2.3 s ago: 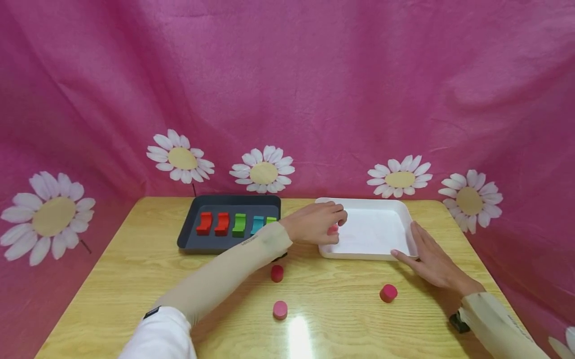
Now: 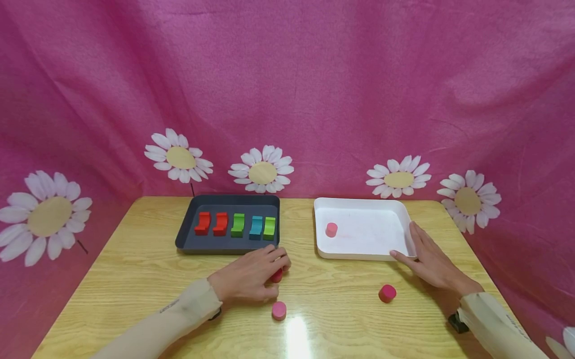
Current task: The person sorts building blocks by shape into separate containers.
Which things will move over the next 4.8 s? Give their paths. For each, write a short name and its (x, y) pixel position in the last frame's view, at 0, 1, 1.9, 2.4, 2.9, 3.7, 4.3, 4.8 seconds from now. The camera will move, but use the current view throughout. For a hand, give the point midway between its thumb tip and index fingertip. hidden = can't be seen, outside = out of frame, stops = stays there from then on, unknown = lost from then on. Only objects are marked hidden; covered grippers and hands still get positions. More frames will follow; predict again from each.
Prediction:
dark pink cylinder block: (276, 275) (276, 274) (279, 270) (292, 252) (309, 236) (334, 223) (350, 223) (351, 224)
left hand: (286, 275) (284, 275) (288, 270) (300, 251) (316, 237) (340, 223) (353, 223) (354, 223)

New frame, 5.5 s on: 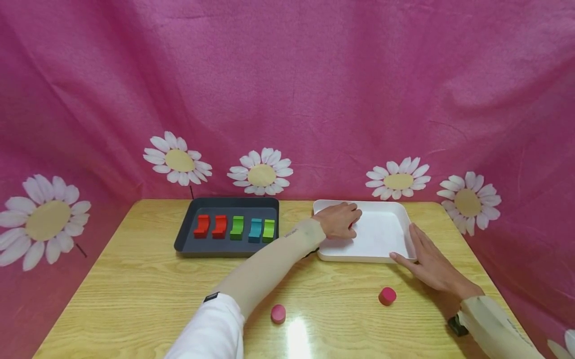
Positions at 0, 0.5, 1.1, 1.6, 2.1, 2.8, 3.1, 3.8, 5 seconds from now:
left hand: (352, 226) (356, 225) (356, 228) (353, 234) (346, 248) (325, 274) (314, 286) (297, 314) (291, 313)

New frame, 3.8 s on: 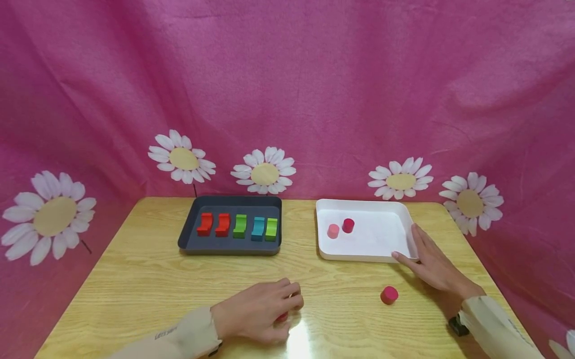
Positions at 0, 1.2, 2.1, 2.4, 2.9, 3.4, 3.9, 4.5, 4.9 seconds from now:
pink cylinder block: (282, 317) (283, 315) (290, 285) (301, 263) (325, 242) (351, 231) (369, 227) (373, 230) (370, 232)
left hand: (299, 312) (293, 311) (300, 283) (309, 262) (330, 240) (354, 229) (370, 227) stops

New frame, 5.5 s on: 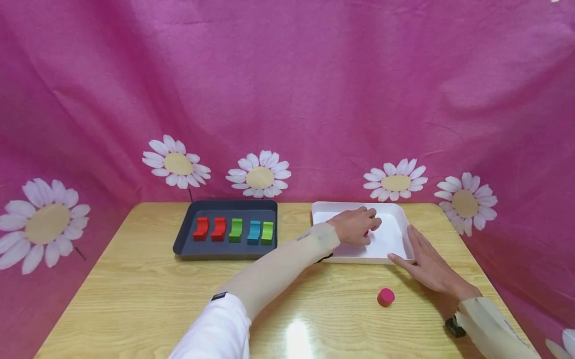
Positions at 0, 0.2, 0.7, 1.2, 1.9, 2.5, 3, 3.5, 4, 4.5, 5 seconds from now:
bright pink cylinder block: (385, 297) (385, 297) (385, 297) (385, 297) (385, 297) (385, 297) (387, 298) (383, 305) (371, 293) (360, 281) (348, 268)
left hand: (369, 231) (368, 229) (365, 230) (359, 244) (367, 278) (393, 292) (391, 294) (385, 302) (369, 303) (362, 291) (358, 258)

